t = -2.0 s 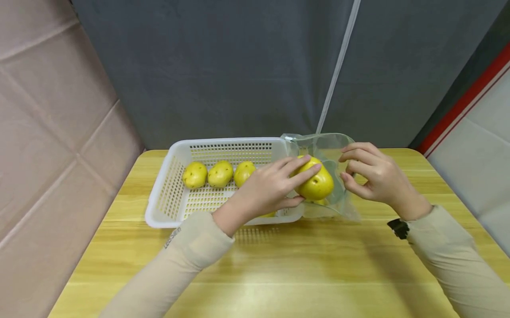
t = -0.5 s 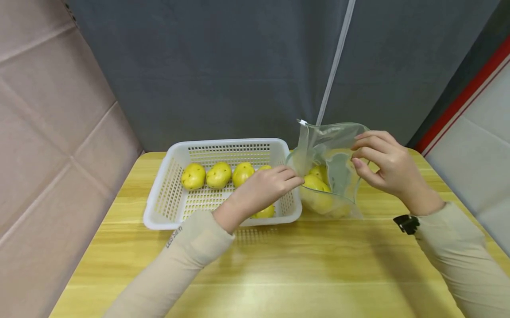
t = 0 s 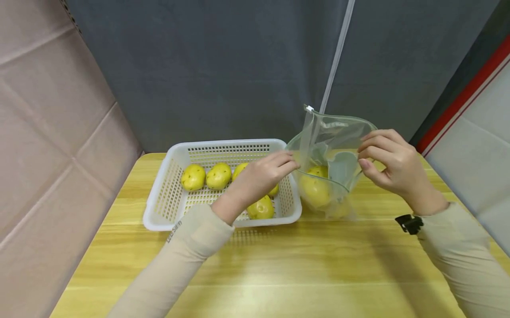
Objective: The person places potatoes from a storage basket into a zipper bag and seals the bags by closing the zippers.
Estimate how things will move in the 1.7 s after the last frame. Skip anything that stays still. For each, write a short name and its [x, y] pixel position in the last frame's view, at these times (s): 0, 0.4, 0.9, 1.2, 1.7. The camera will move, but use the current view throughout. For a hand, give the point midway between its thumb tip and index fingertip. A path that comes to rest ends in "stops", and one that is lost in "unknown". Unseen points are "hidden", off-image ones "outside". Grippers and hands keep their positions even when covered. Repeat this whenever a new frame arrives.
left hand: [292, 166] [290, 153] [282, 146] [286, 152] [280, 152]
right hand: [363, 162] [383, 151] [384, 140] [378, 147] [368, 154]

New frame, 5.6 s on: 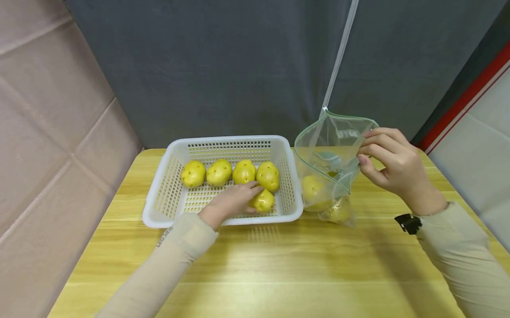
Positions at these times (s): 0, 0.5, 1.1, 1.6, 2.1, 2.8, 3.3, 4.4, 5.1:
large yellow potato: [261, 200] [262, 195] [267, 176] [269, 170] [274, 163] [283, 145] [306, 139] [325, 147] [323, 168]
left hand: [260, 203] [261, 198] [265, 176] [267, 171] [270, 165] [278, 149] [303, 145] [322, 149] [289, 138]

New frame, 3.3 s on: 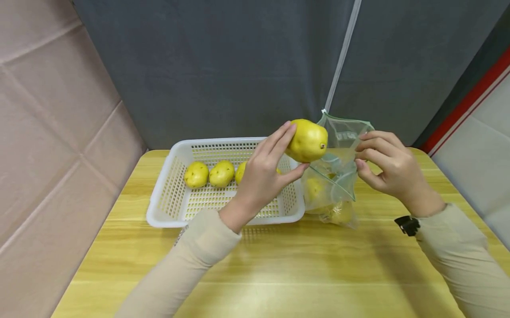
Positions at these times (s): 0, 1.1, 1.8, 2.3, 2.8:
large yellow potato: [306, 141] [324, 149] [322, 170] stops
left hand: [303, 147] [322, 151] [290, 140] [280, 144] [278, 153]

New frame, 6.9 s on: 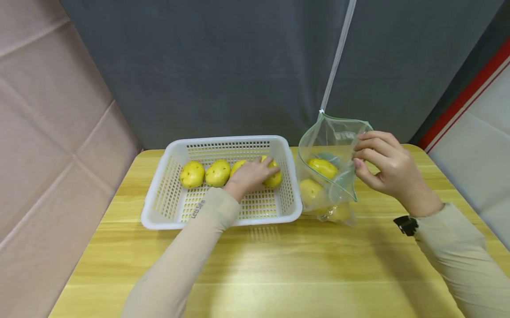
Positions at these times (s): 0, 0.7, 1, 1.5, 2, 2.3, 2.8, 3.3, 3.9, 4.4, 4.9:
yellow potato: [271, 173] [273, 153] [274, 140] [279, 124] [296, 123] [307, 127] [318, 138] [323, 155] [315, 173] stops
left hand: [273, 178] [276, 157] [277, 144] [282, 129] [299, 131] [311, 136] [322, 148] [325, 160] [310, 168] [297, 163] [283, 158]

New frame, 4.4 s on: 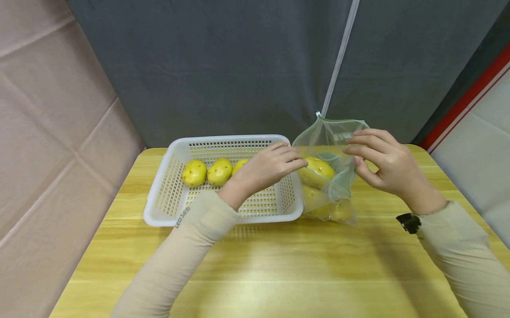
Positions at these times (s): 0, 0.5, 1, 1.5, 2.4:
left hand: [299, 162] [285, 157] [289, 155] [283, 147] [258, 150]

